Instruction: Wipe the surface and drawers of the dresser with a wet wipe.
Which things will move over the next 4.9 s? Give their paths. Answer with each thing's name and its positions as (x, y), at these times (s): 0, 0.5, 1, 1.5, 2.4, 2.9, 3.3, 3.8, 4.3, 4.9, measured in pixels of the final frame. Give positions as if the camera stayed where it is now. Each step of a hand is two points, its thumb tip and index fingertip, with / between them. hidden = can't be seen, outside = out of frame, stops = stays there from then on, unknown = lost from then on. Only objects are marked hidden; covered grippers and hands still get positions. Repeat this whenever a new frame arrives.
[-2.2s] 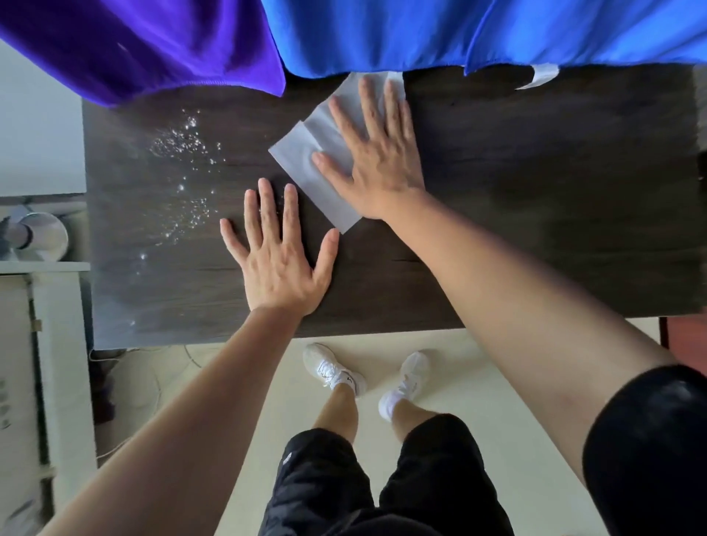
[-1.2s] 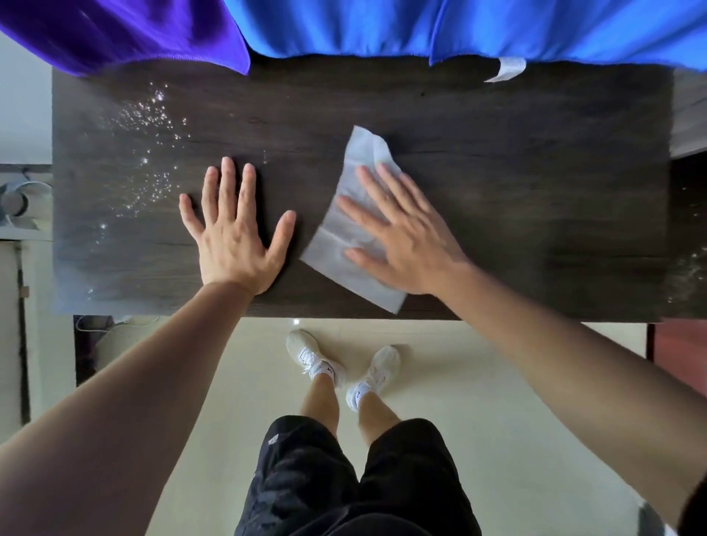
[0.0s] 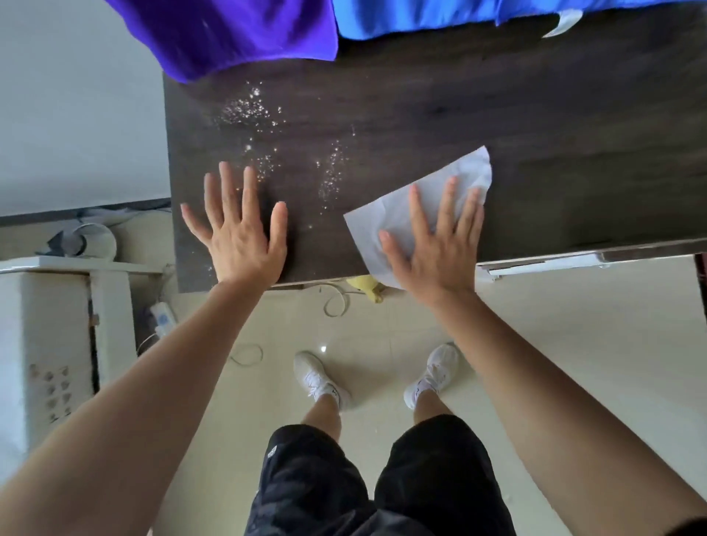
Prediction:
white wet wipe: (422, 217) (358, 175) (293, 143) (363, 96) (203, 130) (215, 119) (239, 163) (245, 157) (285, 218) (229, 231)
left hand: (274, 205)/(245, 172) (213, 215)/(181, 190) (219, 215)/(183, 186) (221, 214)/(186, 186) (216, 212)/(174, 187) (218, 211)/(177, 187) (214, 209)/(167, 183) (211, 210)/(170, 187) (188, 265)/(166, 236) (156, 271)/(133, 248)
right hand: (389, 231)/(418, 190) (331, 187)/(360, 142) (267, 161)/(288, 112) (328, 98)/(362, 58) (183, 151)/(187, 98) (200, 130)/(200, 86) (236, 183)/(225, 142) (232, 175)/(237, 134) (268, 251)/(277, 198) (228, 267)/(224, 216)

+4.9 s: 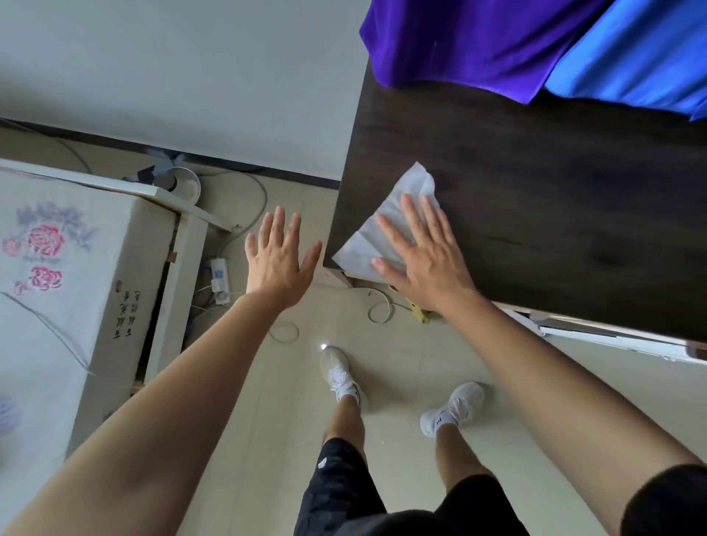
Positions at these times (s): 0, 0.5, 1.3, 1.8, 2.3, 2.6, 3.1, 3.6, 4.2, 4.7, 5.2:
white wet wipe: (389, 227) (375, 208) outside outside outside outside outside outside outside outside outside
left hand: (313, 241)/(292, 213) (314, 248)/(293, 219) (622, 281)/(604, 226) outside outside outside outside outside outside outside outside
right hand: (378, 258)/(387, 212) (355, 221)/(378, 177) (702, 311)/outside outside outside outside outside outside outside outside outside

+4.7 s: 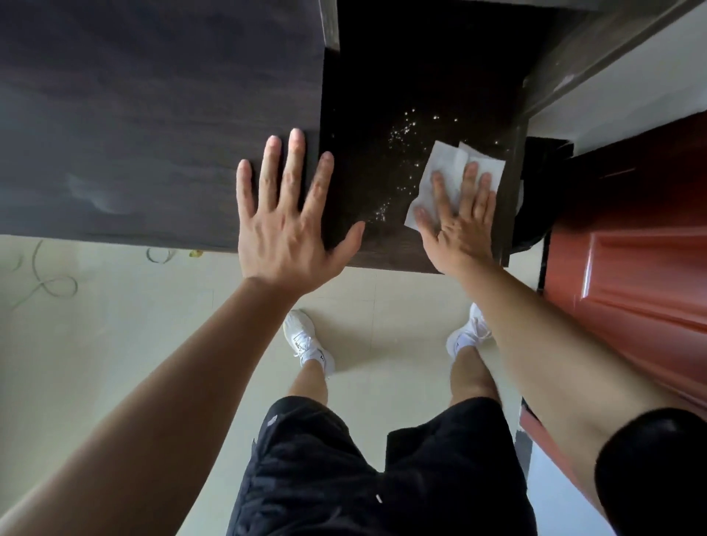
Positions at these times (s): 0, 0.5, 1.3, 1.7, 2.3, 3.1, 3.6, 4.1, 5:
white wet wipe: (455, 186) (451, 212) (473, 169) (400, 169) (396, 109) (401, 175) (358, 175) (354, 172) (406, 214)
left hand: (356, 217)/(321, 153) (344, 208)/(319, 144) (422, 286)/(400, 251) (417, 288)/(400, 251) (418, 286)/(400, 249) (414, 282)/(388, 250) (377, 288)/(353, 258) (371, 292)/(352, 258) (341, 288)/(308, 261)
right hand: (419, 210)/(441, 174) (442, 247)/(434, 210) (451, 204)/(453, 161) (389, 209)/(381, 167) (373, 146)/(376, 101) (392, 211)/(382, 169) (345, 218)/(336, 169) (333, 214)/(332, 165) (396, 253)/(389, 212)

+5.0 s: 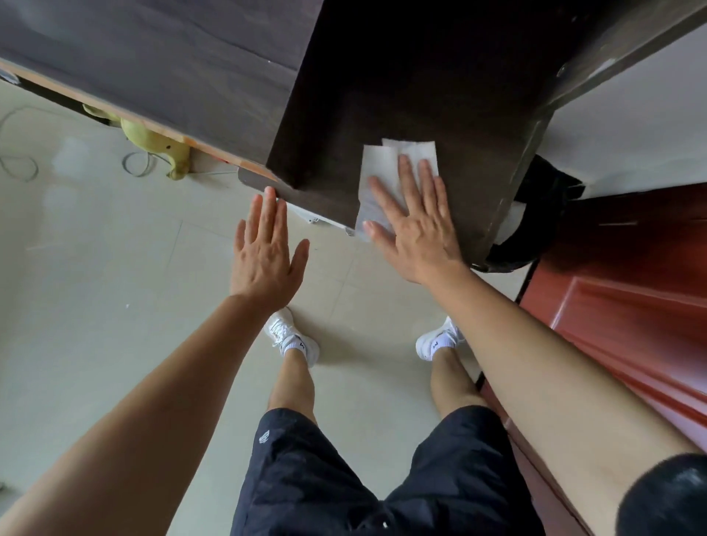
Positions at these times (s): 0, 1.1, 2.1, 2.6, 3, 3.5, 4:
white wet wipe: (395, 182) (507, 149) (440, 219) (417, 231) (434, 241) outside outside
left hand: (303, 239)/(277, 200) (364, 216)/(361, 177) (360, 226)/(361, 186) (348, 234)/(356, 192) (325, 260)/(339, 222) outside outside
right hand: (372, 221)/(378, 176) (466, 175)/(505, 139) (405, 255)/(425, 213) (416, 248)/(423, 242) (444, 238)/(451, 231) outside outside

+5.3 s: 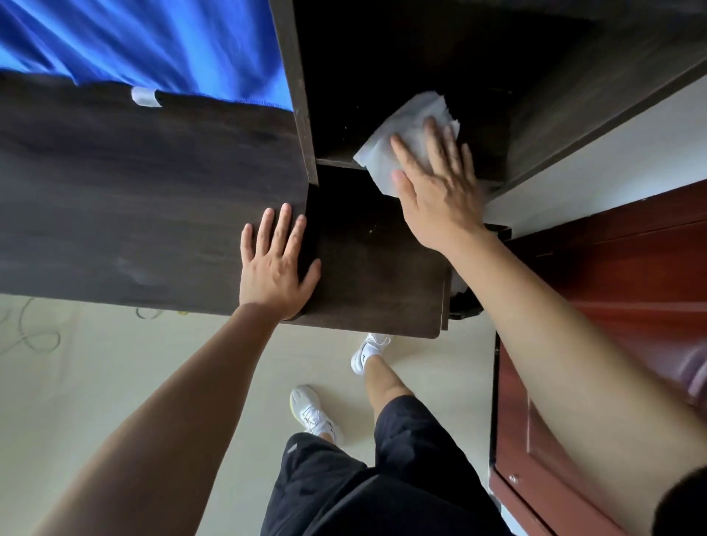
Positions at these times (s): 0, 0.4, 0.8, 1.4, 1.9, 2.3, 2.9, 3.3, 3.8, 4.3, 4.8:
white wet wipe: (407, 139) (352, 116) (455, 109) (459, 110) (444, 141) (363, 132) (352, 138) (424, 210) (364, 225) (392, 231) (388, 271)
left hand: (314, 260)/(297, 218) (315, 263)/(295, 215) (321, 263)/(297, 213) (322, 266)/(297, 215) (322, 267)/(297, 214) (322, 268)/(296, 214) (322, 272)/(297, 212) (368, 301)/(358, 254) (349, 307)/(334, 277) stops
right hand: (400, 171)/(397, 134) (328, 158)/(327, 124) (418, 123)/(449, 94) (426, 132)/(460, 99) (420, 172)/(436, 135) (350, 173)/(347, 142) (360, 180)/(345, 149) (422, 238)/(427, 214) (361, 251)/(360, 226) (381, 255)/(390, 228) (385, 299)/(385, 277)

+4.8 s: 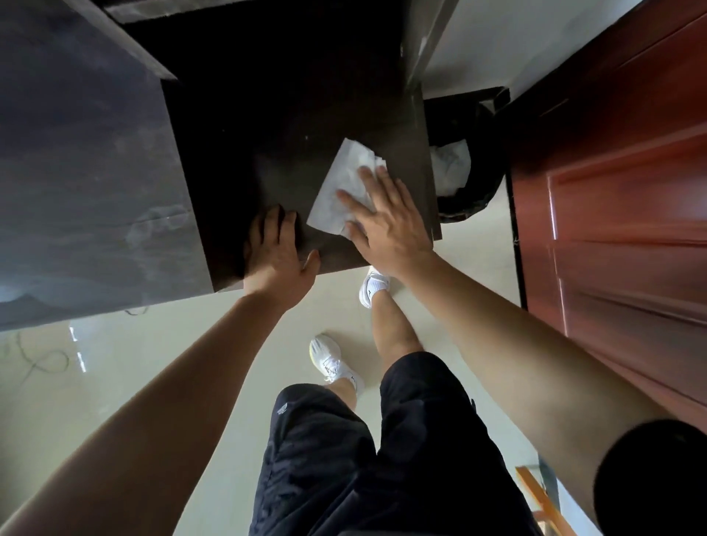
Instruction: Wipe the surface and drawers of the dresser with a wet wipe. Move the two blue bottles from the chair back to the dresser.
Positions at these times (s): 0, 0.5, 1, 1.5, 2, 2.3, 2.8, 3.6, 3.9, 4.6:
white wet wipe: (346, 187) (315, 151) (427, 236) (494, 160) (519, 173) hidden hidden hidden hidden hidden
left hand: (314, 253)/(288, 216) (312, 254)/(286, 212) (342, 268)/(334, 226) (435, 202)/(428, 161) (470, 198)/(464, 145) (645, 318)/(697, 220) unknown
right hand: (353, 225)/(347, 196) (316, 192)/(311, 152) (433, 238)/(435, 239) (496, 167)/(502, 149) (579, 173)/(595, 152) outside outside outside outside outside

